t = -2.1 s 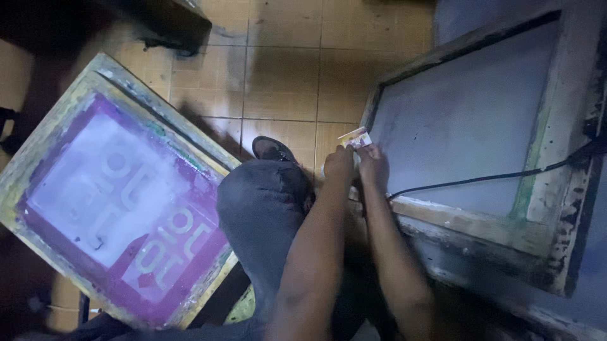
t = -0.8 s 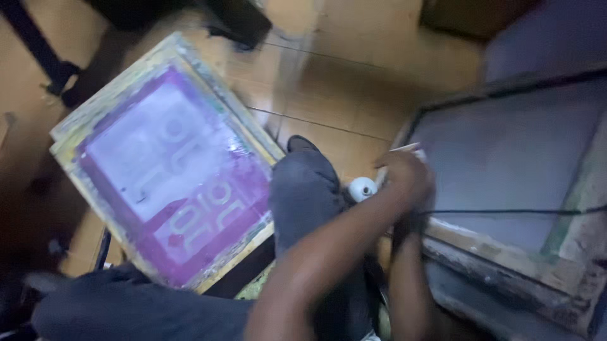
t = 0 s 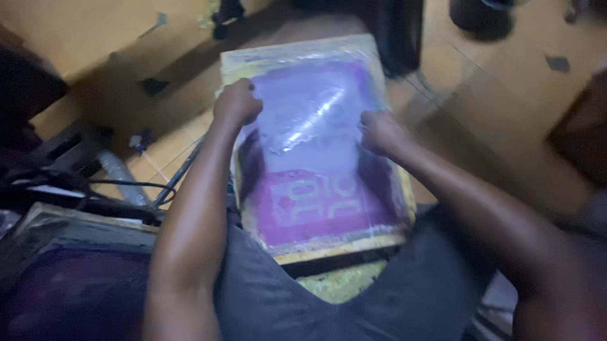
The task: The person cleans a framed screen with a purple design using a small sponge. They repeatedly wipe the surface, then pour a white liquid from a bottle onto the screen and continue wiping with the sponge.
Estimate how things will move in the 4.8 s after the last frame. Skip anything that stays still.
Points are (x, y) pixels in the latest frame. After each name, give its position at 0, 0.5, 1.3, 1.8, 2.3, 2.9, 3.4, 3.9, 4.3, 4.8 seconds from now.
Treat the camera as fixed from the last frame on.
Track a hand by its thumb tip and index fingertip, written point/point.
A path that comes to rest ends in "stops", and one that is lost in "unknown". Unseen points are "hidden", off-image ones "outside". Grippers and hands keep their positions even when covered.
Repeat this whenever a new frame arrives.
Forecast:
small flat orange-and-white sponge card: (364, 129) (334, 132) (266, 167) (259, 210) (270, 220) (312, 165) (371, 162) (381, 184) (371, 207) (315, 211)
left hand: (259, 103)/(250, 93) (223, 128)/(222, 124) (219, 129)/(224, 135) (218, 130)/(222, 136) (230, 133)/(233, 136) (254, 132)/(255, 124) (304, 123)/(303, 124) (308, 154)/(315, 145) stops
right hand: (366, 135)/(364, 129) (331, 136)/(338, 128) (281, 181)/(275, 178) (272, 220)/(263, 217) (274, 240)/(268, 234) (320, 184)/(320, 186) (381, 172)/(372, 175) (381, 202)/(377, 200) (368, 219)/(374, 206) (313, 213)/(321, 210)

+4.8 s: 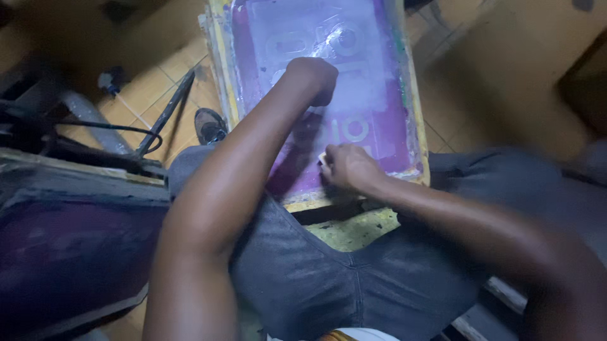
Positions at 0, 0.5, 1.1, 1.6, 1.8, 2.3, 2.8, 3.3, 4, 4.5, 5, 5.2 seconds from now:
small flat orange-and-white sponge card: (324, 161) (285, 182) (283, 187) (303, 171) (312, 149) (356, 117) (395, 128) (382, 138) (304, 128) (303, 145) (339, 118) (361, 86)
left hand: (320, 92)/(325, 91) (306, 107)/(311, 100) (307, 119)/(315, 104) (308, 113)/(314, 103) (307, 111)/(314, 99) (307, 102)/(316, 87) (311, 91)/(315, 81) (307, 89)/(313, 82) (294, 78)/(299, 77) (298, 85)/(303, 79) (301, 91)/(307, 79) (301, 90)/(310, 77)
right hand: (323, 163)/(331, 161) (295, 189)/(290, 187) (285, 200)/(279, 199) (315, 185)/(319, 188) (331, 167)/(331, 171) (367, 132)/(370, 138) (398, 155)/(386, 139) (376, 155)/(383, 155) (318, 138)/(315, 133) (308, 167)/(299, 163) (356, 141)/(351, 143) (374, 103)/(371, 113)

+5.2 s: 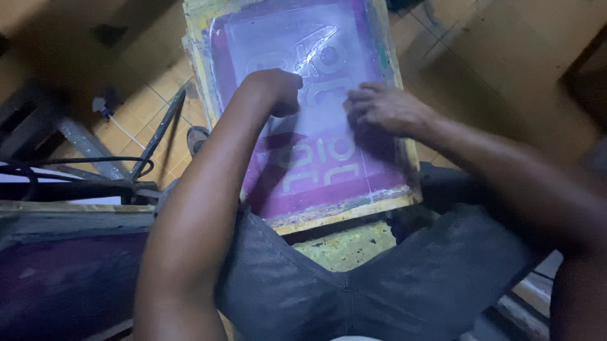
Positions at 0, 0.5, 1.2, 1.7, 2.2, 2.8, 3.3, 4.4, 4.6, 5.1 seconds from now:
small flat orange-and-white sponge card: (350, 100) (378, 109) (381, 161) (378, 182) (323, 190) (269, 208) (270, 228) (384, 173) (378, 160) (339, 107)
left hand: (289, 107)/(299, 92) (294, 102)/(298, 93) (295, 100)/(296, 97) (296, 102)/(296, 99) (284, 101)/(284, 104) (263, 116)/(261, 114) (263, 113)/(261, 110) (293, 101)/(299, 98) (281, 109)/(272, 105) (237, 97)/(237, 90)
right hand: (364, 118)/(362, 127) (388, 115)/(380, 108) (392, 173)/(391, 164) (373, 200)/(384, 185) (322, 205)/(330, 197) (288, 222)/(280, 216) (282, 239)/(268, 229) (382, 194)/(383, 180) (373, 172)/(380, 161) (335, 115)/(343, 110)

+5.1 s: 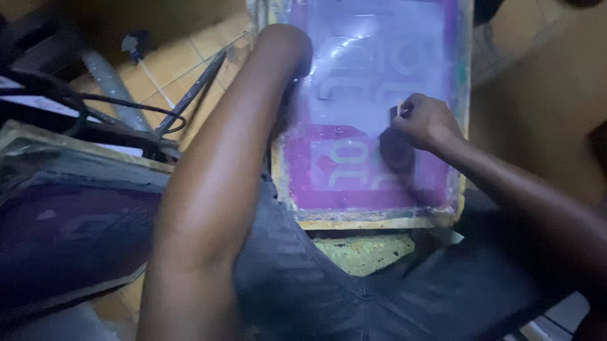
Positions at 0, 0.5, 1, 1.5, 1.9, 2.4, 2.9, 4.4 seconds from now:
small flat orange-and-white sponge card: (400, 111) (313, 110) (289, 176) (306, 186) (329, 146) (390, 75) (441, 79) hidden
left hand: (297, 74)/(296, 67) (293, 74)/(297, 74) (296, 76)/(297, 74) (293, 69)/(300, 49) (297, 37)/(291, 22) (292, 77)/(298, 68) (289, 70)/(294, 66) (281, 23)/(282, 30)
right hand: (396, 118)/(401, 115) (321, 124)/(328, 128) (302, 190)/(296, 186) (311, 214)/(303, 204) (348, 170)/(342, 166) (399, 98)/(395, 98) (446, 102)/(431, 98) (298, 89)/(303, 85)

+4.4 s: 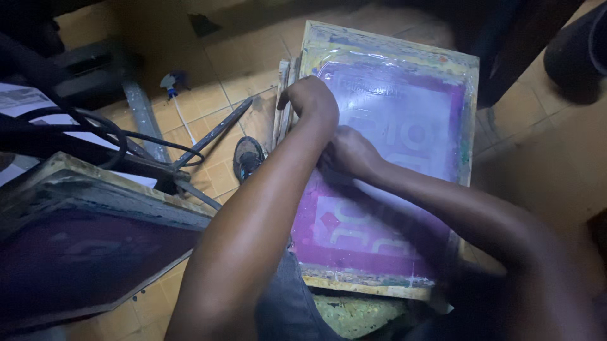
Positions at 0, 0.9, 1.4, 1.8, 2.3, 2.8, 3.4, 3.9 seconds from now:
small flat orange-and-white sponge card: hidden (319, 158) (409, 122) (453, 121) (442, 135) (401, 117) (344, 100) (332, 98)
left hand: (312, 93)/(311, 97) (314, 118)/(314, 112) (314, 123)/(309, 122) (316, 122)/(311, 123) (318, 127)/(311, 126) (331, 133)/(323, 135) (377, 222)/(370, 218) (361, 264)/(359, 263)
right hand: (318, 148)/(323, 145) (327, 183)/(329, 181) (409, 147)/(411, 150) (449, 141)/(451, 148) (449, 148)/(442, 145) (399, 114)/(404, 113) (345, 95)/(354, 100) (329, 98)/(335, 101)

